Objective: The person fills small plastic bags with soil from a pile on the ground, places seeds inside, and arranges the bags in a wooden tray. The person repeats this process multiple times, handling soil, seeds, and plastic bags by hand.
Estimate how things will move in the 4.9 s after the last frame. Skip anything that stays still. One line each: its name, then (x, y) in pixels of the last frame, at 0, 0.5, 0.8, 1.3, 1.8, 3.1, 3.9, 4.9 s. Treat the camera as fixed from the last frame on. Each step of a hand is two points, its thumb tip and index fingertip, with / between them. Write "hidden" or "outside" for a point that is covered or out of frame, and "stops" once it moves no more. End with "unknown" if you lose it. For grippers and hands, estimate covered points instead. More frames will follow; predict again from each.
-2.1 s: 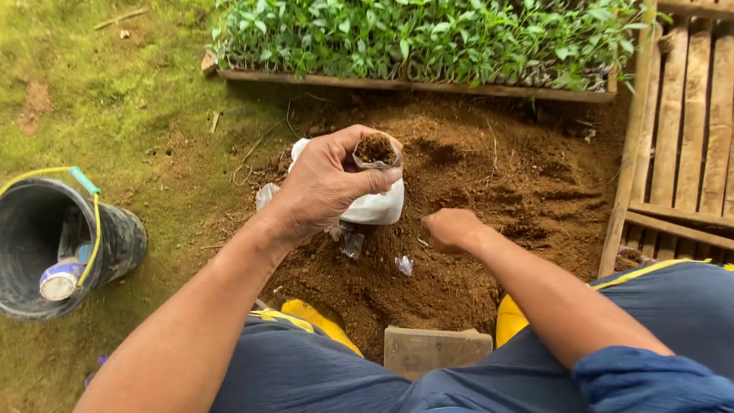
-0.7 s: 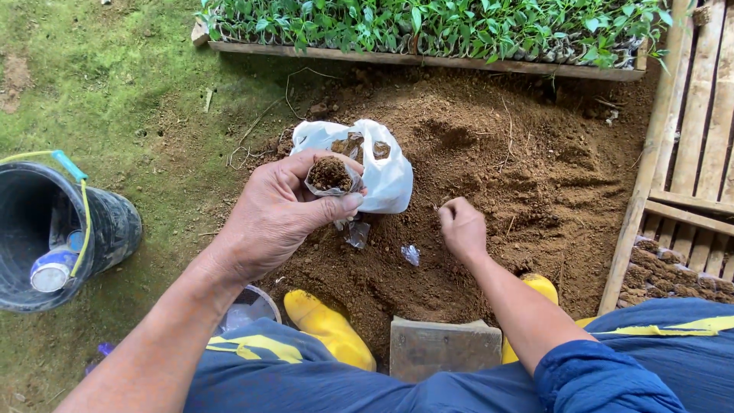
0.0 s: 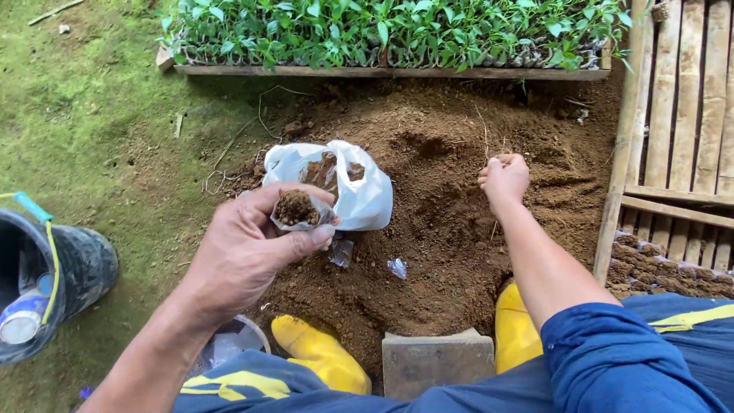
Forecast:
small clear plastic seedling bag: (299, 211) (296, 229) (284, 280) (242, 286) (219, 292) (276, 285) (315, 271) (385, 294)
bunch of thin dry twigs: (486, 170) (512, 155) (358, 87) hidden hidden hidden hidden hidden
left hand: (332, 236)/(331, 208) (329, 253)/(330, 222) (319, 303)/(322, 270) (278, 308)/(282, 270) (255, 321)/(258, 271) (311, 312)/(313, 274) (341, 290)/(340, 253) (397, 310)/(386, 297)
right hand: (493, 163)/(494, 158) (521, 142)/(522, 138) (394, 119)/(385, 76) (487, 224)/(504, 233) (507, 143)/(499, 137) (392, 262)/(404, 264) (407, 266)/(419, 268) (442, 289)/(410, 309)

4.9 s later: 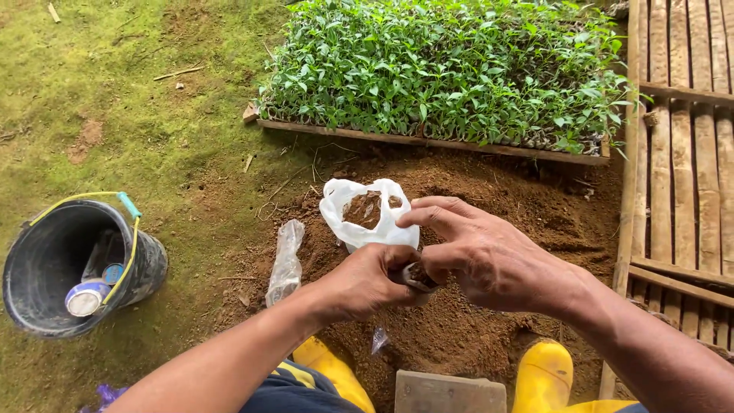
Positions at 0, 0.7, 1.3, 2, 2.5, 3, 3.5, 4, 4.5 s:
small clear plastic seedling bag: (417, 276) (417, 273) (415, 270) (412, 265) (405, 257) (401, 254) (411, 262) (418, 266) (392, 246)
left hand: (424, 297)/(416, 284) (425, 292)/(422, 278) (429, 288)/(430, 273) (426, 285)/(430, 267) (419, 282)/(421, 252) (417, 270)/(416, 247) (424, 287)/(426, 260) (426, 290)/(430, 265) (416, 266)/(419, 241)
right hand: (463, 270)/(438, 281) (457, 261)/(414, 273) (458, 242)/(426, 260) (458, 247)/(422, 260) (444, 254)/(442, 251) (426, 315)/(428, 322) (457, 170)/(461, 211) (437, 182)/(445, 225) (438, 255)/(396, 231)

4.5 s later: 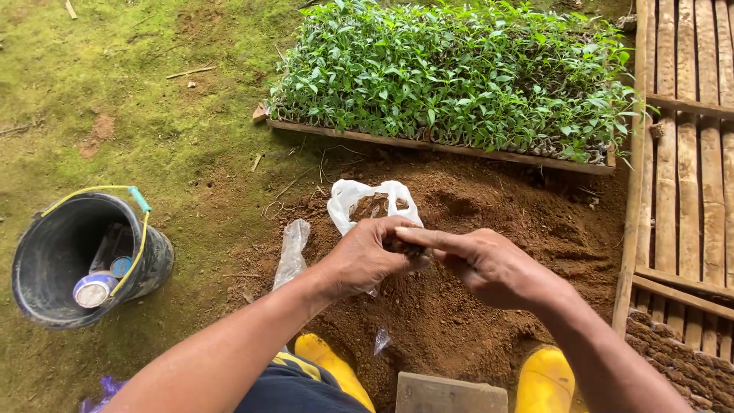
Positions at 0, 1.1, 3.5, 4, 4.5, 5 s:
small clear plastic seedling bag: (404, 244) (404, 267) hidden hidden hidden hidden
small clear plastic seedling bag: hidden hidden (397, 283) (397, 283) (425, 264) (466, 238)
left hand: (427, 264)/(430, 241) (403, 297)/(419, 228) (342, 278)/(357, 244) (356, 278)/(358, 286) (366, 280)/(365, 281) (446, 240)/(447, 252)
right hand: (449, 255)/(408, 230) (425, 287)/(433, 273) (660, 286)/(650, 264) (591, 221)/(572, 167) (517, 272)/(506, 241) (478, 241)/(463, 228)

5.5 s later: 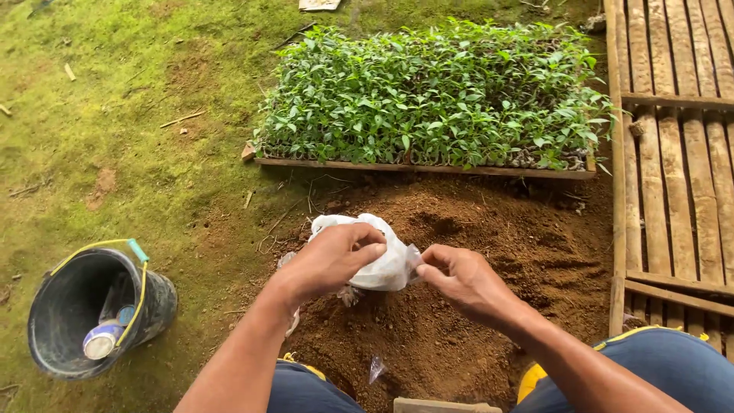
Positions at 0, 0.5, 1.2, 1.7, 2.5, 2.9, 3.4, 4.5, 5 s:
small clear plastic seedling bag: (413, 263) (412, 255) (413, 257) (411, 256) (409, 257) (405, 259) (403, 262) (397, 254) (427, 269)
left hand: (383, 250)/(388, 249) (398, 266)/(403, 250) (405, 260)/(405, 259) (405, 270)/(408, 267) (402, 278)/(416, 253) (404, 279)/(413, 260) (400, 282)/(408, 255) (392, 279)/(405, 256) (409, 289)/(426, 278)
right hand: (420, 270)/(416, 274) (424, 260)/(410, 261) (419, 261)/(421, 272) (415, 259)/(420, 269) (422, 256)/(420, 260) (420, 259)/(417, 262) (417, 258)/(415, 262) (417, 328)/(427, 311) (445, 268)/(434, 278)

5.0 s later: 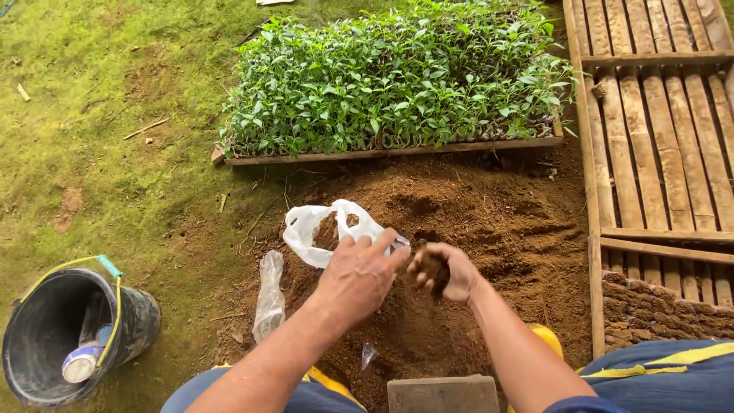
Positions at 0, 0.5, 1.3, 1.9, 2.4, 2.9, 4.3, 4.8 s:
small clear plastic seedling bag: (400, 244) (405, 244) (409, 243) (394, 236) (386, 225) (385, 231) (371, 219) (368, 230)
left hand: (386, 267)/(402, 254) (402, 273)/(408, 258) (403, 275)/(410, 259) (381, 249)/(399, 229) (397, 258)/(385, 218) (406, 256)/(407, 236) (386, 234)/(388, 222) (380, 249)/(385, 227)
right hand: (425, 246)/(415, 257) (434, 168)/(421, 197) (418, 181)/(408, 222) (393, 247)/(382, 238) (374, 243)/(374, 230) (374, 234)/(361, 231) (391, 339)/(395, 311) (414, 244)/(410, 261)

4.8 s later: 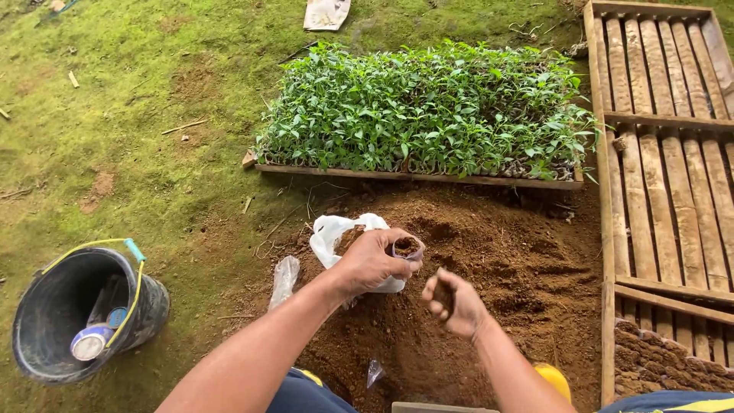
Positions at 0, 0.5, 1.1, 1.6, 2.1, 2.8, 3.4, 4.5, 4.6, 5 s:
small clear plastic seedling bag: (406, 249) (431, 277) (436, 275) (414, 250) (418, 253) (413, 250) (418, 261) (517, 168) (601, 176) outside
left hand: (417, 268)/(422, 248) (440, 300)/(445, 280) (454, 299)/(452, 277) (427, 275)/(426, 257) (434, 273)/(433, 252) (430, 275)/(432, 252) (428, 289)/(428, 231) (353, 276)/(367, 237) (344, 279)/(360, 242) (338, 262)/(350, 264)
right hand: (439, 270)/(434, 287) (478, 188)/(477, 227) (449, 217)/(426, 239) (466, 256)/(426, 264) (463, 246)/(413, 244) (458, 254)/(407, 250) (423, 282)/(415, 243) (522, 185)/(528, 179) (591, 196)/(611, 192) outside

